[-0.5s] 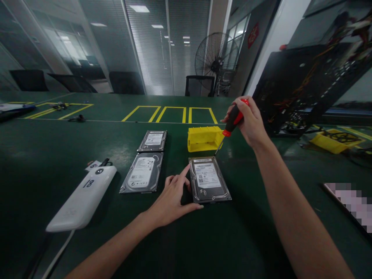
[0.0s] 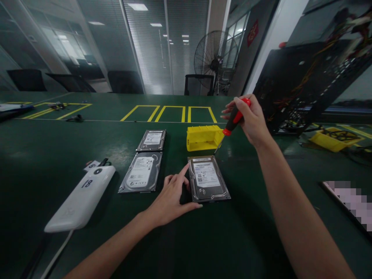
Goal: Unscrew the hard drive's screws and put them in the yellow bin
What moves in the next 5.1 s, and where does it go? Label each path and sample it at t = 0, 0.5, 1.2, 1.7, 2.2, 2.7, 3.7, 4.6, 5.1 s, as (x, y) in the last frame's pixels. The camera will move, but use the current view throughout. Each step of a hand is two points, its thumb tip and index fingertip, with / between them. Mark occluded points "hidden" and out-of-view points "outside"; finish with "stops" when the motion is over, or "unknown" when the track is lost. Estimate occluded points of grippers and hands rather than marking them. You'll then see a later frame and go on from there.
right hand: (237, 99)/(238, 102) (231, 103)/(232, 98) (230, 102)/(232, 103) (232, 101)/(230, 103) (230, 103)/(228, 101) (233, 100)/(228, 104) (242, 97)/(227, 99) (232, 102)/(233, 103) (240, 97)/(230, 104)

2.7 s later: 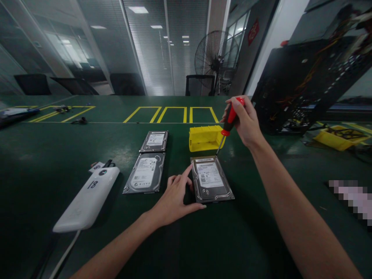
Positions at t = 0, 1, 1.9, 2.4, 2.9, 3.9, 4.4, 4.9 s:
right hand: (235, 101)/(230, 104) (245, 97)/(230, 99) (235, 103)/(235, 103) (242, 98)/(232, 105) (237, 102)/(232, 97) (247, 97)/(233, 100) (237, 100)/(235, 104) (232, 102)/(233, 103)

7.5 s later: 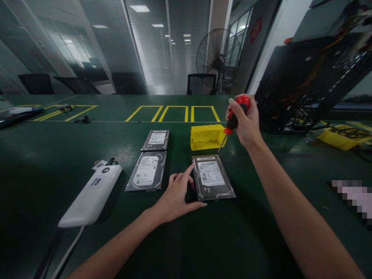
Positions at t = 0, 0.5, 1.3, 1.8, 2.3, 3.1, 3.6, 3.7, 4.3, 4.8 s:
right hand: (232, 104)/(234, 99) (231, 103)/(235, 99) (230, 106)/(233, 97) (225, 107)/(234, 100) (228, 104)/(232, 102) (233, 100)/(231, 102) (227, 104)/(233, 104) (227, 103)/(234, 103) (236, 98)/(237, 100) (235, 100)/(234, 99)

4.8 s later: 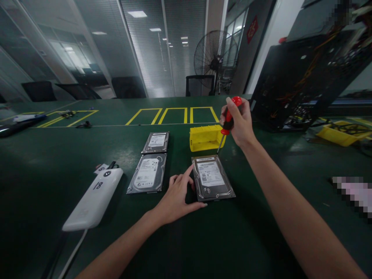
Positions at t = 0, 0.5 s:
right hand: (231, 101)/(230, 100) (243, 99)/(228, 103)

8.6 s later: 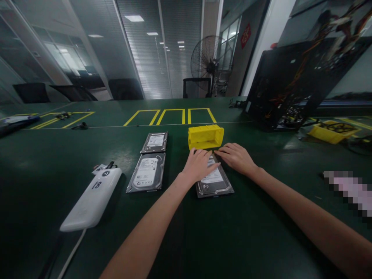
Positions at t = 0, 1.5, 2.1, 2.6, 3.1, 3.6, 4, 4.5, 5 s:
right hand: (221, 156)/(215, 152) (220, 114)/(224, 110) (220, 116)/(222, 111) (219, 116)/(222, 112) (219, 116)/(222, 112) (220, 116)/(222, 112) (217, 118)/(223, 112) (215, 118)/(223, 113) (215, 119)/(221, 112)

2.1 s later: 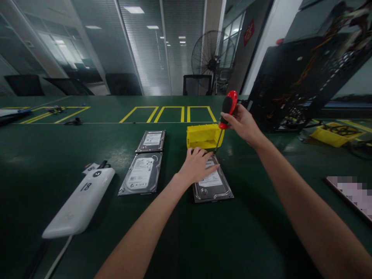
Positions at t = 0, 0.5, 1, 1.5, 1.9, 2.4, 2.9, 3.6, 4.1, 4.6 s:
right hand: (221, 115)/(224, 110) (220, 115)/(224, 111) (221, 115)/(224, 111) (221, 115)/(223, 110) (218, 117)/(224, 111) (216, 117)/(224, 112) stops

